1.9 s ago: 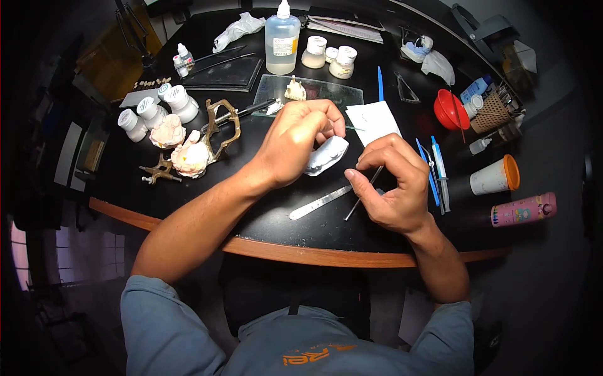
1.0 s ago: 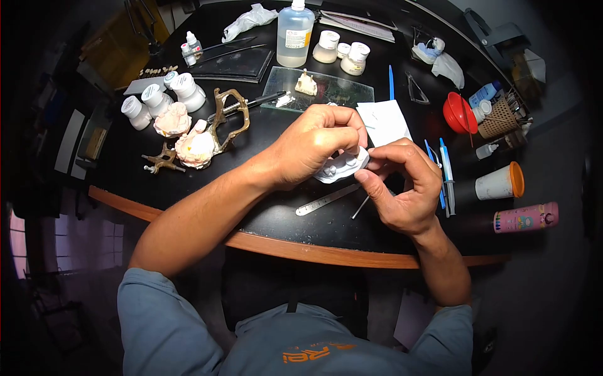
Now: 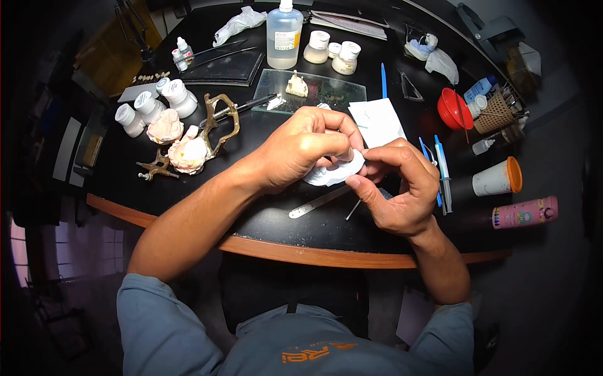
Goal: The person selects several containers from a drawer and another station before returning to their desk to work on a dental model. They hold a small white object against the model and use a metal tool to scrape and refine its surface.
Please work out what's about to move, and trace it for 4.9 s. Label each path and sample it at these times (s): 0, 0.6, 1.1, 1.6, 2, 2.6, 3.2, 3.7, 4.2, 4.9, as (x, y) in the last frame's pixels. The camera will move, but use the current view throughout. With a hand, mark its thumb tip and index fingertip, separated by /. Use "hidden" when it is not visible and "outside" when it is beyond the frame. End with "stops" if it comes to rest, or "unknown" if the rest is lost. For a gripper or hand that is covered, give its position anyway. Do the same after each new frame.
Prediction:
white plaster dental model: (337, 168) (366, 146) (378, 149) (378, 148) (378, 147) (377, 147) (377, 145) (377, 142) (372, 147) (371, 149)
left hand: (347, 147)/(359, 152) (357, 133)/(363, 116) (360, 144)/(364, 127) (361, 145)/(362, 128) (362, 147)/(363, 128) (362, 147)/(364, 127) (362, 147)/(365, 126) (364, 151)/(365, 128) (362, 155)/(364, 136) (367, 157)/(367, 138)
right hand: (349, 179)/(364, 156) (364, 160)/(376, 138) (380, 159)/(385, 139) (378, 159)/(383, 140) (378, 158)/(385, 142) (376, 159)/(383, 139) (376, 157)/(383, 140) (386, 150)/(393, 136) (381, 153)/(385, 139) (381, 154)/(385, 139)

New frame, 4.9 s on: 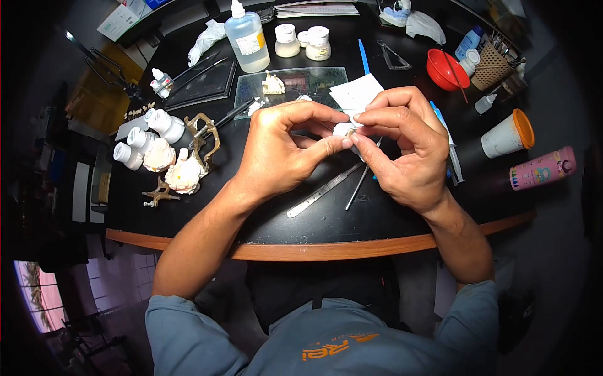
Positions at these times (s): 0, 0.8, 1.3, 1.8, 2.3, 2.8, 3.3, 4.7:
white plaster dental model: (350, 133) (348, 140) (347, 141) (343, 136) (319, 116) (327, 123) (319, 120) (312, 137)
flat-handled metal scalpel: (327, 189) (327, 189) (327, 189) (327, 189) (327, 189) (327, 189) (328, 195) (392, 160)
left hand: (349, 142)/(345, 122) (344, 145)/(342, 124) (348, 145)/(341, 127) (341, 141)/(336, 121) (316, 97)/(318, 86) (322, 114)/(329, 92) (315, 108)/(324, 90) (319, 122)/(338, 117)
right hand: (361, 136)/(357, 119) (355, 141)/(352, 119) (356, 139)/(354, 124) (353, 139)/(352, 128) (351, 156)/(349, 153) (342, 183)/(339, 173) (351, 187)/(343, 186) (351, 142)/(356, 136)

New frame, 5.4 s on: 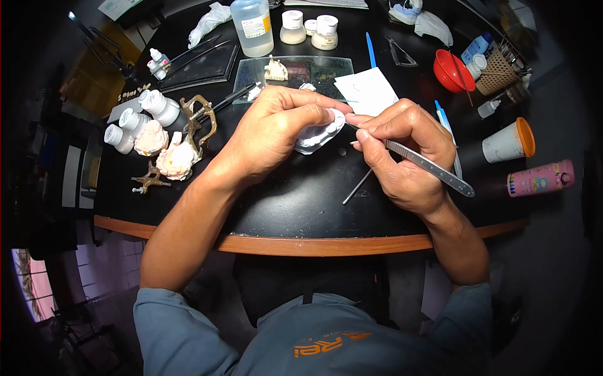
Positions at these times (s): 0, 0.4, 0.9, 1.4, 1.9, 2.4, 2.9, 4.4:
right hand: (361, 135)/(372, 139) (364, 134)/(377, 140) (363, 138)/(375, 143) (364, 138)/(376, 142) (363, 139)/(377, 143) (365, 135)/(381, 140) (366, 137)/(381, 141) (371, 135)/(387, 137)

